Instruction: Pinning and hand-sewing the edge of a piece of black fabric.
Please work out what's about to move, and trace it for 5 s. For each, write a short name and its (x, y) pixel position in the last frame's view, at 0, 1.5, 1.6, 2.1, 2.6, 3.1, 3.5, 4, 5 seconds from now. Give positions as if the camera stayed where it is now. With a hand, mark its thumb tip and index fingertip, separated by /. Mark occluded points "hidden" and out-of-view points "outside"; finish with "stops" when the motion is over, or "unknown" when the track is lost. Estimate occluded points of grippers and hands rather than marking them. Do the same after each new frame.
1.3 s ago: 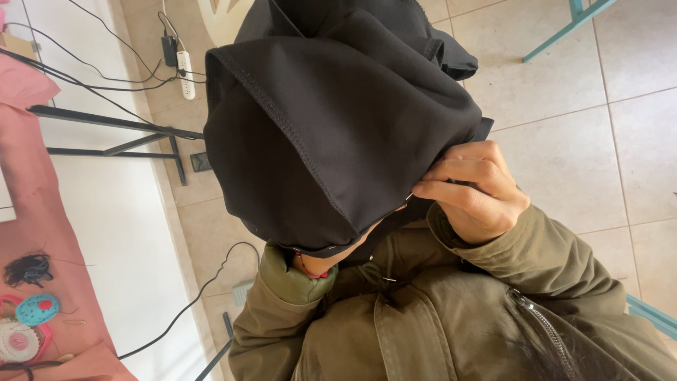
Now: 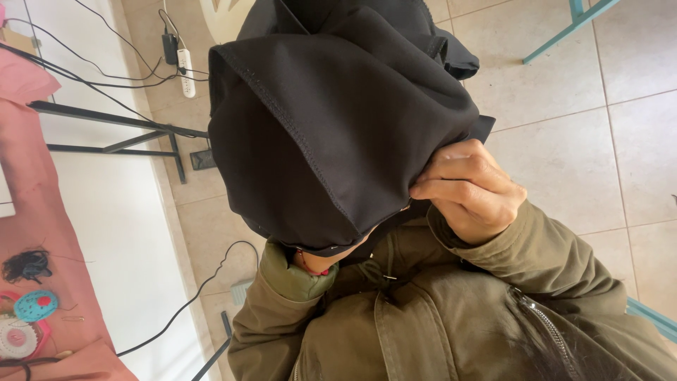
right hand: (421, 182)/(420, 181) (423, 185)/(419, 183) (422, 185)/(418, 183) (426, 188)/(420, 185) (427, 193)/(418, 185) (427, 192)/(417, 186) (426, 188)/(422, 188) (425, 198)/(419, 196) (425, 232)/(434, 233)

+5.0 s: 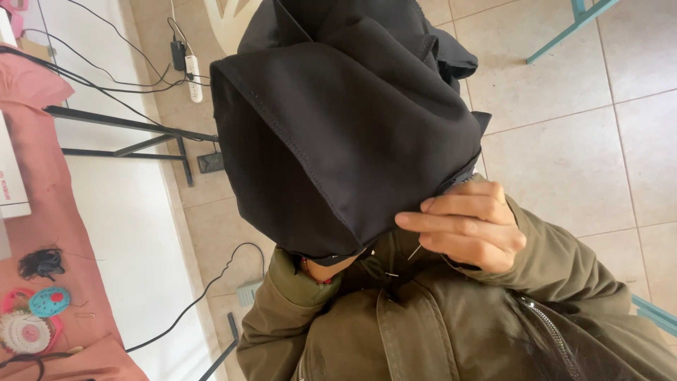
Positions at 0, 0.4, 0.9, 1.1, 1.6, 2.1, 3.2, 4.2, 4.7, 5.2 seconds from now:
black fabric piece: (347, 130) (344, 126) (344, 126) (344, 126) (344, 127) (348, 126) (344, 129) (339, 126) (322, 129) (326, 133)
metal sewing pin: (415, 252) (415, 233) (413, 232) (407, 222) (408, 218) (410, 215) (409, 216) (402, 211) (399, 209) (413, 208)
right hand: (423, 230)/(431, 231) (417, 201)/(428, 213) (430, 220)/(429, 215) (435, 214)/(426, 207) (431, 208)/(425, 204) (430, 209)/(423, 201) (433, 216)/(425, 207) (415, 236)/(415, 237) (414, 213)/(413, 210) (427, 209)/(429, 203)

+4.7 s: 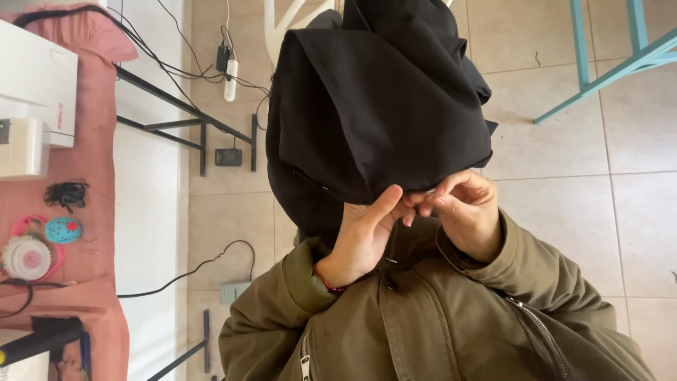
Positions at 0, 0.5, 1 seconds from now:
left hand: (387, 193)/(411, 195) (399, 203)/(401, 198) (401, 204)/(400, 188)
right hand: (441, 197)/(441, 193) (452, 199)/(454, 194) (476, 218)/(473, 217)

